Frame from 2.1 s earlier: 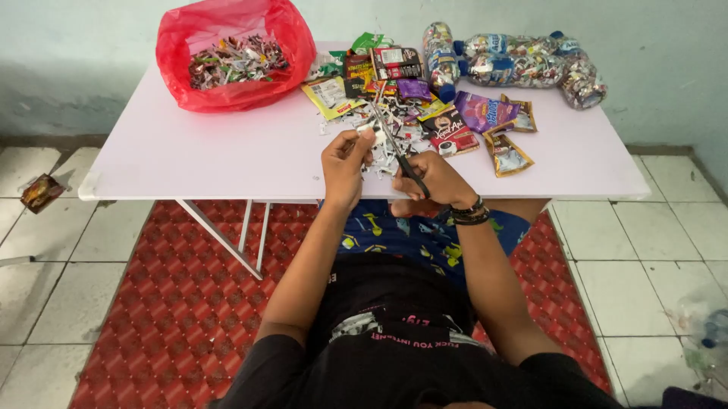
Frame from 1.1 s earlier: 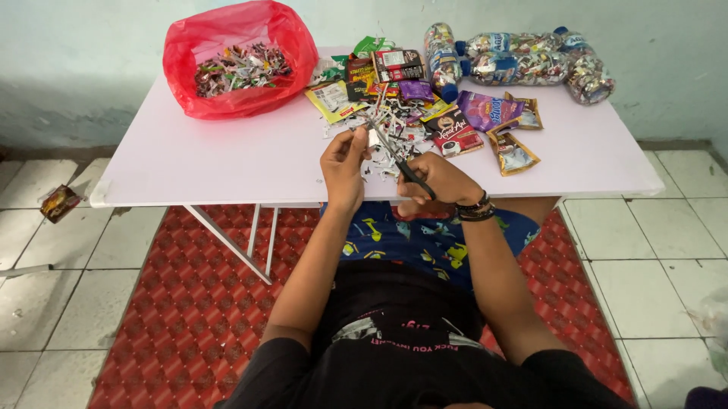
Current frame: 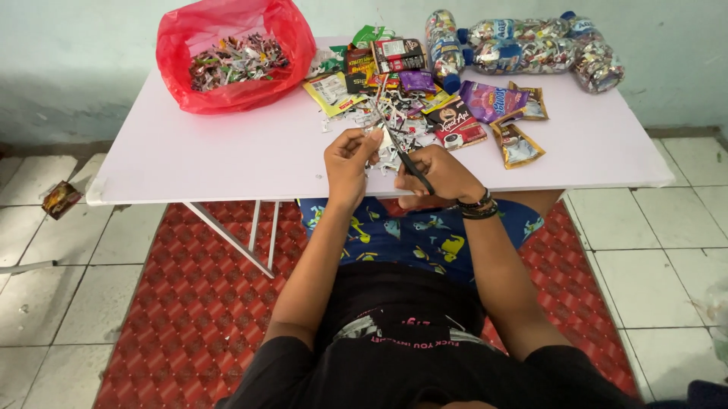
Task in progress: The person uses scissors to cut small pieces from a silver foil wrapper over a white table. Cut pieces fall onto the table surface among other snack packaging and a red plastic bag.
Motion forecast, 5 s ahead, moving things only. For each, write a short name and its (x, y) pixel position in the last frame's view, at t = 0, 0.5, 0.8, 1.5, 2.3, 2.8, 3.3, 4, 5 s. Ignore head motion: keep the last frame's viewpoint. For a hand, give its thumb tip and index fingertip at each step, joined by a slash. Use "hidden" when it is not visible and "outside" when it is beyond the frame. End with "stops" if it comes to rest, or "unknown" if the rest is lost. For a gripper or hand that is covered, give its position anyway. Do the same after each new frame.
black-handled scissors: (402, 152) (402, 152) (403, 151) (403, 152) (411, 145) (406, 147) (416, 141) (446, 129) (491, 128)
silver foil wrapper piece: (379, 135) (386, 137) (388, 141) (385, 136) (386, 137) (382, 133) (382, 125) (392, 135) (399, 138)
right hand: (387, 184)/(401, 186) (390, 183)/(399, 181) (390, 180)/(398, 182) (389, 183)/(404, 188) (394, 170)/(404, 181) (395, 175)/(403, 184) (390, 165)/(396, 168) (416, 150)/(424, 141) (464, 141)/(445, 142)

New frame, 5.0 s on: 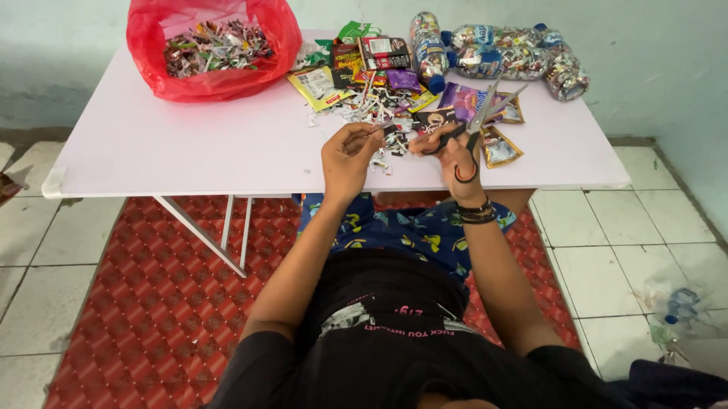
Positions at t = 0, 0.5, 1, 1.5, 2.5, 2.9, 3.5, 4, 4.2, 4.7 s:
black-handled scissors: (477, 125) (457, 126) (458, 121) (435, 130) (409, 155) (407, 159) (434, 124) (436, 133) (423, 143) (421, 153)
silver foil wrapper piece: (389, 132) (392, 131) (387, 115) (368, 89) (379, 116) (384, 119) (377, 99) (385, 120) (381, 116) (379, 119)
left hand: (382, 134)/(376, 130) (390, 136)/(385, 128) (382, 123)/(376, 119) (370, 98)/(364, 91) (370, 118)/(366, 118) (378, 125)/(370, 120) (380, 107)/(371, 105) (380, 125)/(370, 119) stops
right hand: (452, 137)/(432, 138) (426, 137)/(419, 146) (416, 141)/(415, 148) (402, 160)/(408, 155) (391, 189)/(404, 187) (392, 192)/(404, 193) (390, 150)/(395, 151) (410, 154)/(407, 167) (400, 171)/(406, 177) (407, 184)/(405, 190)

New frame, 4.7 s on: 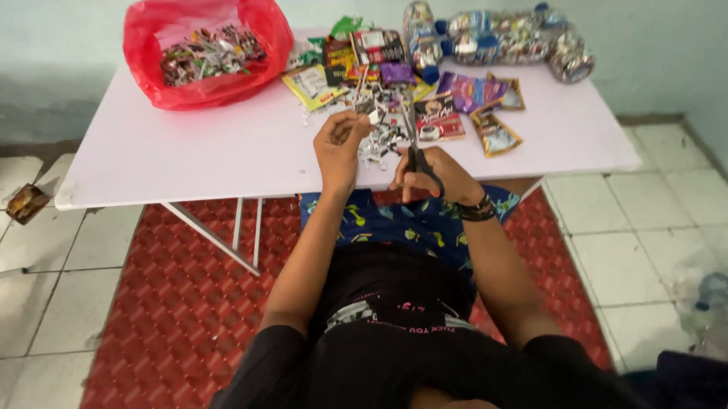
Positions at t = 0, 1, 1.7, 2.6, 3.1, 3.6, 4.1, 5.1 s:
black-handled scissors: (413, 147) (408, 150) (404, 156) (400, 153) stops
left hand: (367, 118)/(359, 116) (373, 117)/(365, 115) (369, 118)/(361, 118) (366, 122)/(359, 118) (364, 122)/(358, 117) (376, 127)/(365, 126) (375, 126)/(370, 129) (375, 128)/(368, 132)

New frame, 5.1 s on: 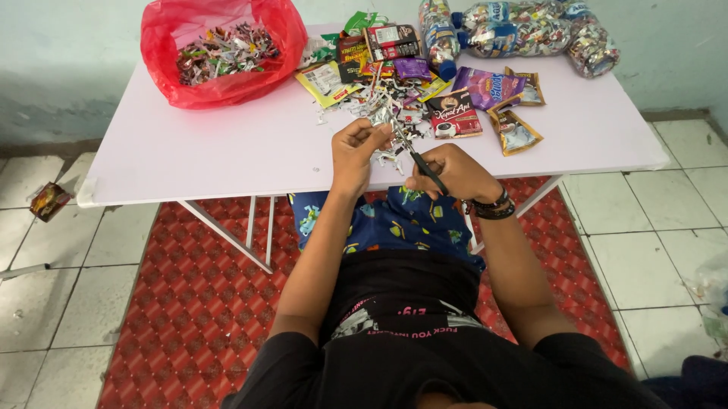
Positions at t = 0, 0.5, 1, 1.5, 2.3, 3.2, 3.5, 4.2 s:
silver foil wrapper piece: (382, 118) (386, 121) (387, 124) (387, 123) (387, 125) (395, 128) stops
left hand: (390, 127)/(383, 131) (393, 131)/(383, 137) (398, 134)/(387, 138) (398, 133)/(392, 137) (396, 134)/(388, 141) (404, 141)/(392, 145) (393, 128)/(392, 137) (394, 128)/(394, 135)

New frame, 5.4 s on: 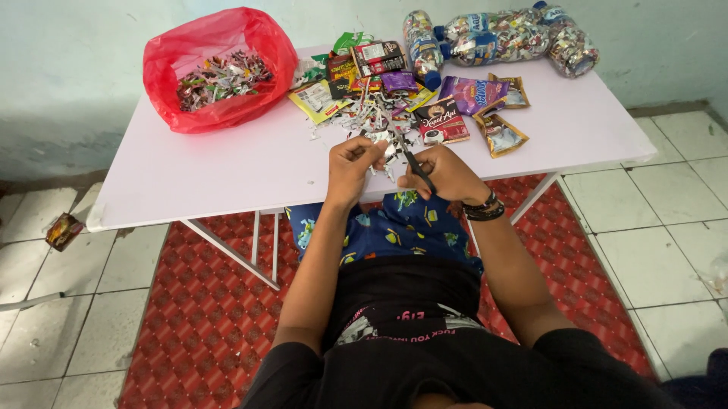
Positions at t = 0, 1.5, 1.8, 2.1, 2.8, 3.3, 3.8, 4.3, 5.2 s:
silver foil wrapper piece: (384, 141) (370, 136) (374, 138) (380, 141) (381, 139) (379, 124) (379, 108) (390, 134) (384, 124)
left hand: (386, 143)/(383, 153) (371, 135)/(364, 134) (375, 136)/(367, 135) (376, 140)/(369, 141) (383, 140)/(376, 146) (383, 132)/(379, 133) (386, 119)/(380, 116) (384, 132)/(381, 130) (382, 136)/(378, 127)
right hand: (395, 183)/(407, 189) (390, 193)/(407, 198) (390, 193)/(409, 196) (391, 194)/(406, 194) (391, 193)/(406, 192) (387, 183)/(401, 186) (385, 164)/(401, 171) (389, 175)/(402, 171) (391, 175)/(404, 175)

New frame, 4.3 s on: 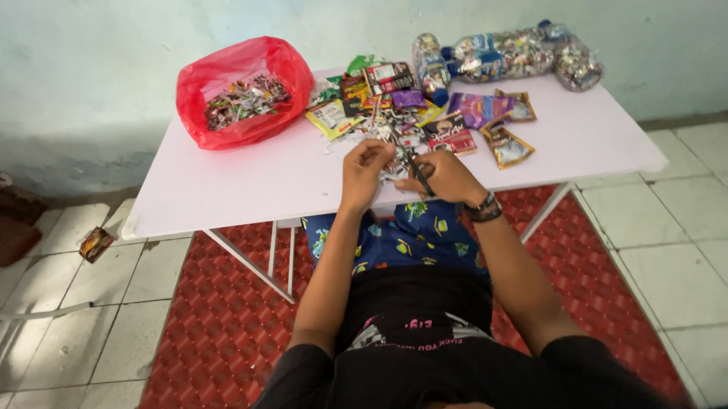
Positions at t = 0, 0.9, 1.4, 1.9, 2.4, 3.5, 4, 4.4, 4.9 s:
silver foil wrapper piece: (398, 149) (392, 139) (391, 143) (392, 147) (390, 143) (378, 143) (375, 138) (376, 139) (366, 137)
left hand: (392, 147)/(390, 145) (390, 151)/(387, 143) (395, 154)/(390, 148) (396, 155)/(388, 151) (389, 152)/(387, 149) (374, 145)/(375, 143) (370, 144)/(372, 144) (375, 145)/(377, 146) (361, 143)/(364, 143)
right hand: (397, 187)/(410, 183) (399, 187)/(411, 186) (397, 189)/(411, 191) (402, 190)/(414, 190) (399, 190)/(412, 190) (403, 192)/(416, 197) stops

